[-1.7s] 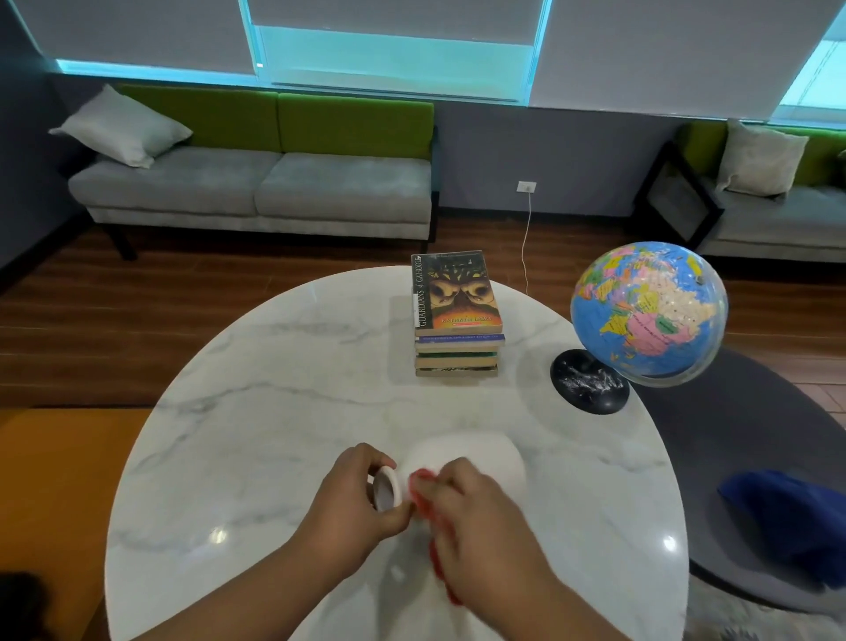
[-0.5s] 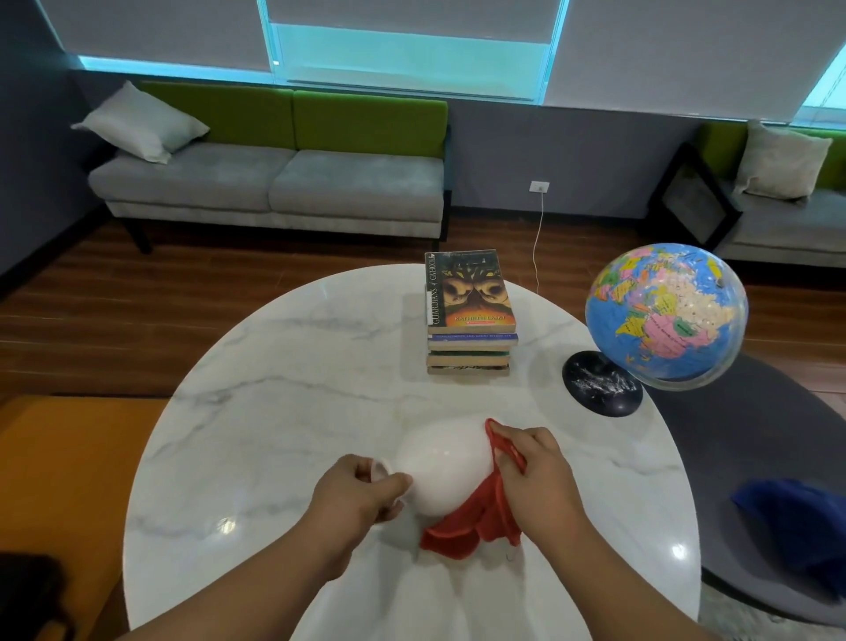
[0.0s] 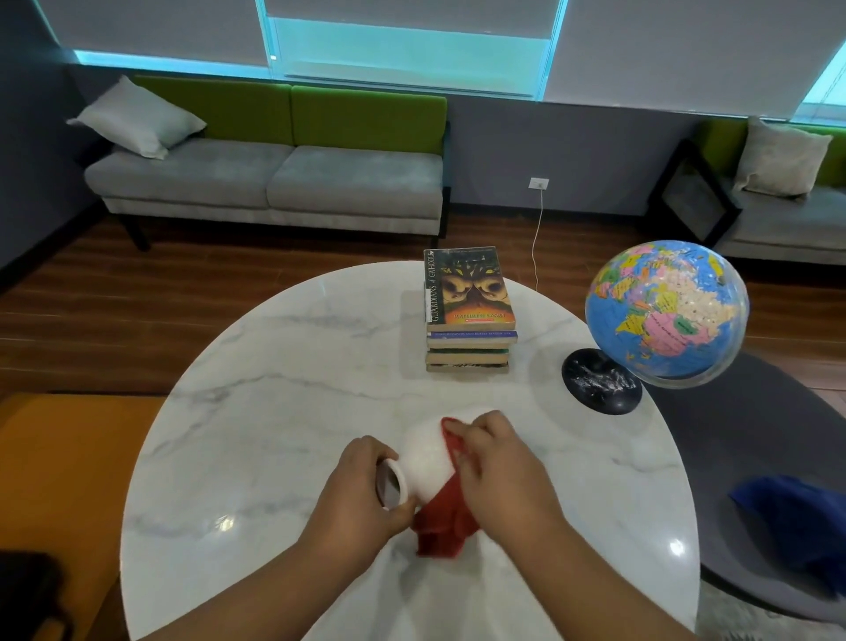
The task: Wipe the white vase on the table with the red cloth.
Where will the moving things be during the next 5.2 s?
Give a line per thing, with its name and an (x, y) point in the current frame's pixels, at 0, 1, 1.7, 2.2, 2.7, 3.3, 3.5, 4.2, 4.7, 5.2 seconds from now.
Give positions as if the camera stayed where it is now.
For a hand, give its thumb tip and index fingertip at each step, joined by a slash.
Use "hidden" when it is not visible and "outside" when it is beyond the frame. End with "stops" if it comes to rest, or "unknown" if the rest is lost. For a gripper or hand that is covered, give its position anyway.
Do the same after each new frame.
white vase: (431, 461) (440, 471) (508, 467) (458, 480) (467, 468) (467, 461) (472, 475) (472, 478) (472, 481) (469, 469)
red cloth: (447, 509) (460, 520) (458, 579) (495, 524) (496, 511) (488, 501) (518, 507) (524, 480) (521, 478) (500, 499)
left hand: (417, 500)/(397, 465) (419, 487)/(397, 460) (429, 534)/(417, 493) (420, 524)/(407, 482) (458, 459)/(453, 416) (482, 459)/(466, 392) (481, 465)/(466, 394) (485, 462)/(460, 390) stops
right hand: (457, 438)/(441, 409) (473, 465)/(461, 431) (433, 493)/(420, 471) (518, 452)/(505, 442) (505, 456)/(496, 438) (476, 434)/(462, 420) (505, 435)/(488, 422) (501, 420)/(489, 419) (484, 424)/(471, 423) (496, 414)/(483, 407)

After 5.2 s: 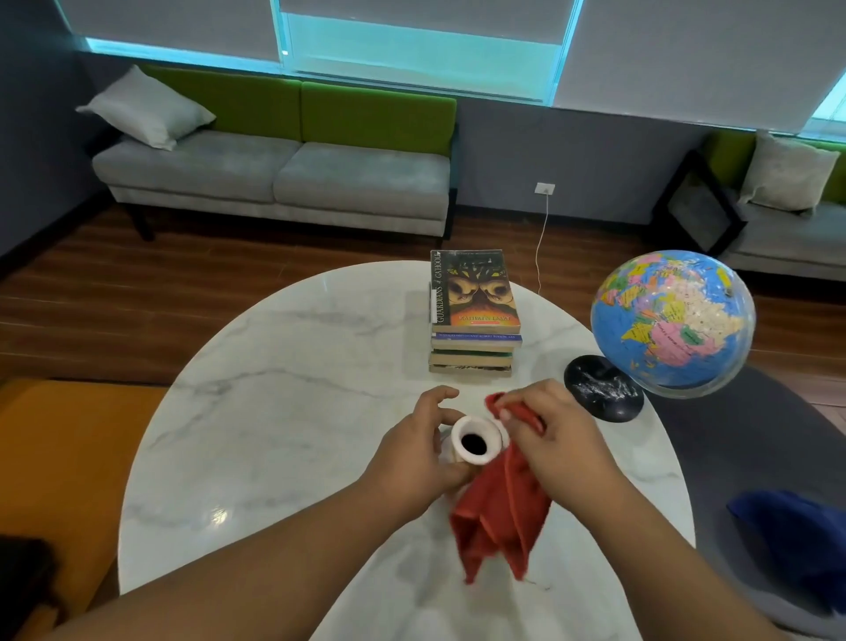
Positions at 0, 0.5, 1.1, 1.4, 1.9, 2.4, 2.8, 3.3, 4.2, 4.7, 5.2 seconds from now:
white vase: (471, 470) (472, 483) (474, 484) (475, 482) (473, 486) (464, 459) (425, 426) (400, 425) (417, 469) (415, 486) (407, 520)
red cloth: (502, 502) (524, 482) (521, 478) (535, 438) (557, 499) (569, 524) (550, 519) (537, 529) (492, 506) (483, 485) (437, 499)
left hand: (482, 467)/(461, 393) (481, 471)/(462, 396) (482, 469)/(463, 395) (483, 468)/(463, 391) (478, 459)/(520, 419) (454, 404)/(429, 389) (356, 402)/(355, 411) (331, 435)/(336, 445) (346, 444)/(345, 463) (343, 458)/(351, 469) (366, 491)/(368, 467)
right hand: (500, 417)/(488, 410) (499, 441)/(482, 442) (494, 433)/(467, 433) (547, 390)/(524, 373) (564, 443)/(549, 430) (578, 468)/(564, 455) (555, 464)/(539, 452) (538, 475)/(521, 462) (497, 426)/(486, 412) (484, 460)/(467, 439) (437, 500)/(410, 473)

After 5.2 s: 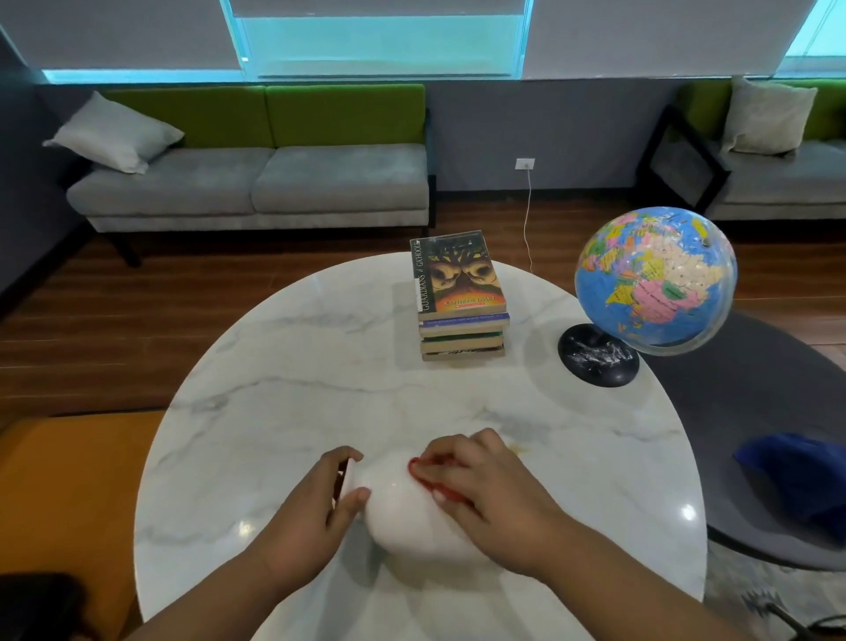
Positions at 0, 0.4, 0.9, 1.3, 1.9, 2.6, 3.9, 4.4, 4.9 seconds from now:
white vase: (411, 509) (430, 534) (425, 509) (405, 471) (411, 463) (417, 473) (432, 472) (345, 374) (306, 302)
red cloth: (436, 485) (424, 480) (544, 548) (429, 445) (429, 519) (464, 513) (501, 508) (476, 463) (450, 430)
left hand: (367, 486)/(366, 462) (399, 509)/(389, 449) (367, 479)/(368, 457) (358, 465)/(367, 502) (375, 533)/(387, 536) (387, 528)/(406, 540) (409, 435)/(381, 422) (351, 338)/(327, 325) (314, 281)/(293, 269)
right hand: (435, 486)/(407, 463) (413, 471)/(386, 458) (500, 477)/(492, 489) (427, 450)/(417, 414) (431, 557)/(391, 526) (460, 435)/(463, 400) (500, 418)/(479, 422) (482, 378)/(458, 380) (448, 359)/(429, 360)

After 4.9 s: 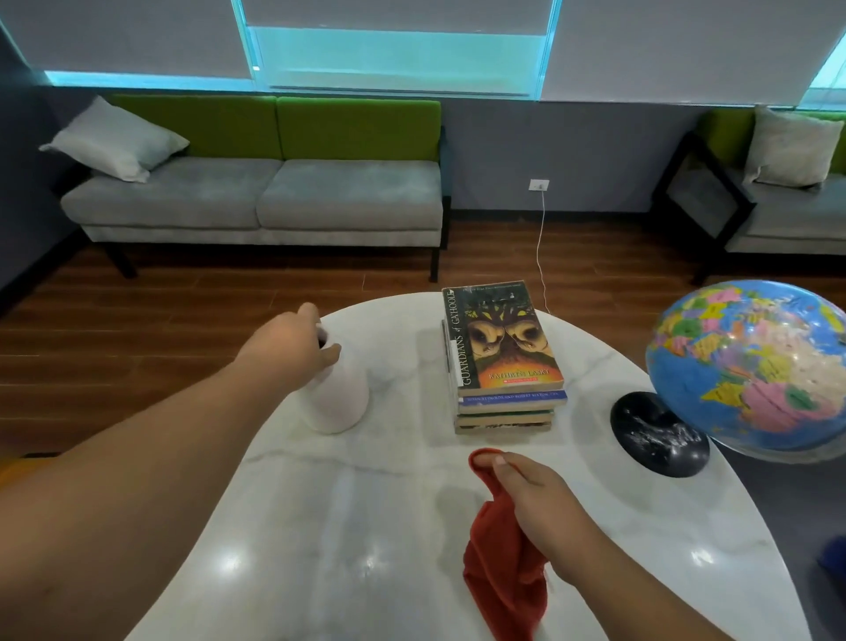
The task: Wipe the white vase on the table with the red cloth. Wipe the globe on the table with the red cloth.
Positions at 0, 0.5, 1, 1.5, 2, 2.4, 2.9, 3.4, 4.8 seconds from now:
white vase: (330, 387) (323, 341) (327, 356) stops
red cloth: (504, 554) (497, 529) (518, 515) (722, 555) (808, 560) (837, 565) (734, 603) outside outside
globe on a black stand: (749, 369) (749, 369) (749, 369) (749, 369) (746, 367) (743, 370) (767, 405) (784, 419) (497, 555)
left hand: (334, 343)/(309, 328) (324, 300)/(303, 283) (360, 325)/(344, 276) (618, 400)/(607, 359) (611, 475)/(601, 439) (577, 500)/(571, 464) (711, 445)/(707, 440) (744, 409)/(724, 389) outside
right hand: (499, 454)/(475, 453) (489, 442)/(470, 440) (543, 433)/(517, 433) (777, 468)/(775, 464) (839, 447)/outside (828, 448)/(830, 460) (728, 480)/(725, 461) (724, 541)/(735, 524) (685, 475)/(732, 478)

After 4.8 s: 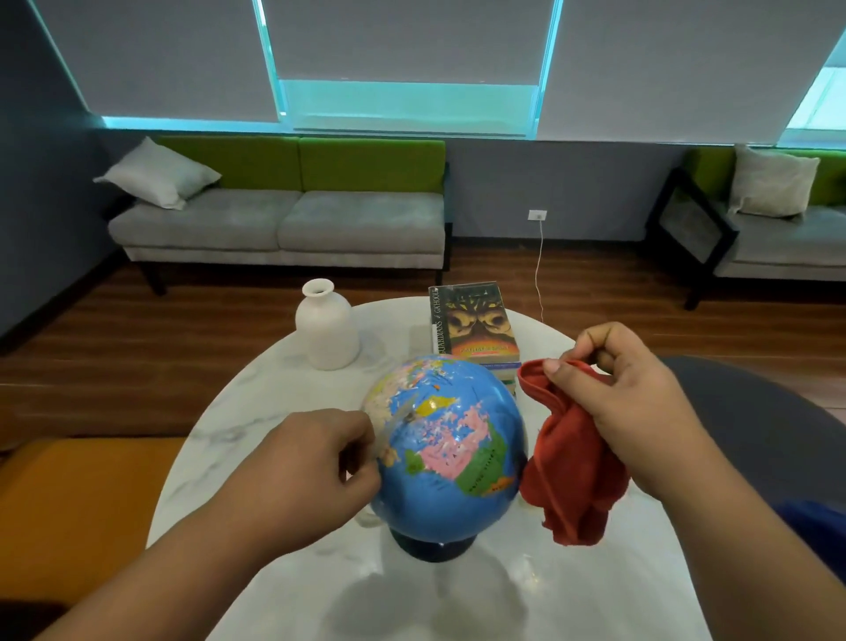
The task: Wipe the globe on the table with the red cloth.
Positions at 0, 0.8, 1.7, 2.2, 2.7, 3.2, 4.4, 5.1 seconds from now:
red cloth: (572, 461) (513, 492) (517, 506) (503, 521) (493, 529) (505, 535) (482, 568) (482, 547)
left hand: (373, 464)/(360, 466) (413, 422)/(409, 422) (414, 427)/(409, 430) (409, 428)/(405, 431) (413, 430)/(407, 433) (415, 423)/(411, 427) (406, 429)/(400, 433) (407, 436)/(405, 441)
right hand: (541, 358)/(569, 359) (488, 403)/(473, 380) (482, 406)/(466, 387) (468, 424)/(450, 409) (450, 431)/(431, 415) (468, 429)/(448, 413) (526, 453)/(518, 425) (453, 427)/(432, 406)

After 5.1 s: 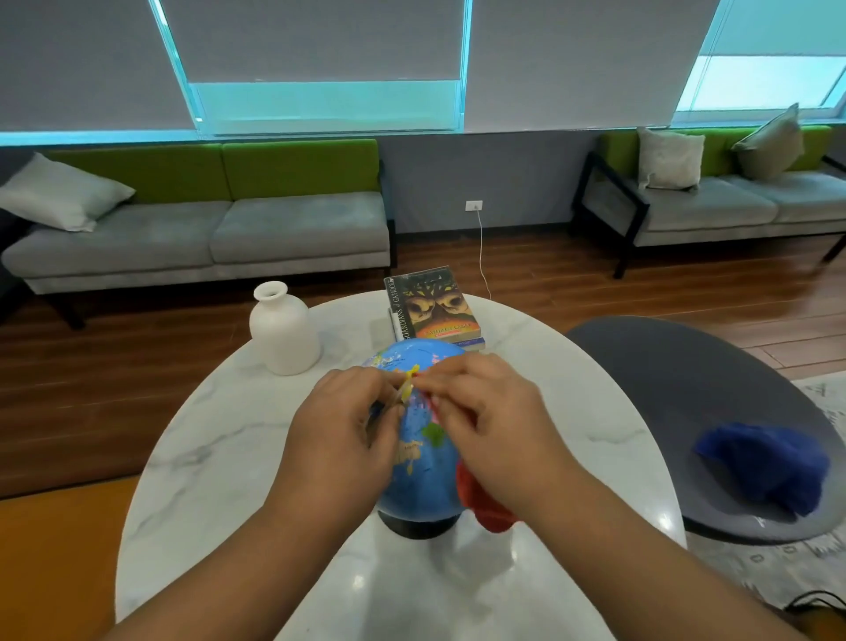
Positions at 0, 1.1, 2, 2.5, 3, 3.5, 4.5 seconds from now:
red cloth: (481, 497) (508, 453) (504, 446) (503, 474) (504, 482) (500, 468) (497, 484)
right hand: (438, 394)/(415, 378) (442, 356)/(414, 350) (490, 358)/(468, 348) (493, 369)/(478, 353) (504, 370)/(478, 361) (483, 351)/(459, 340) (430, 381)/(408, 371)

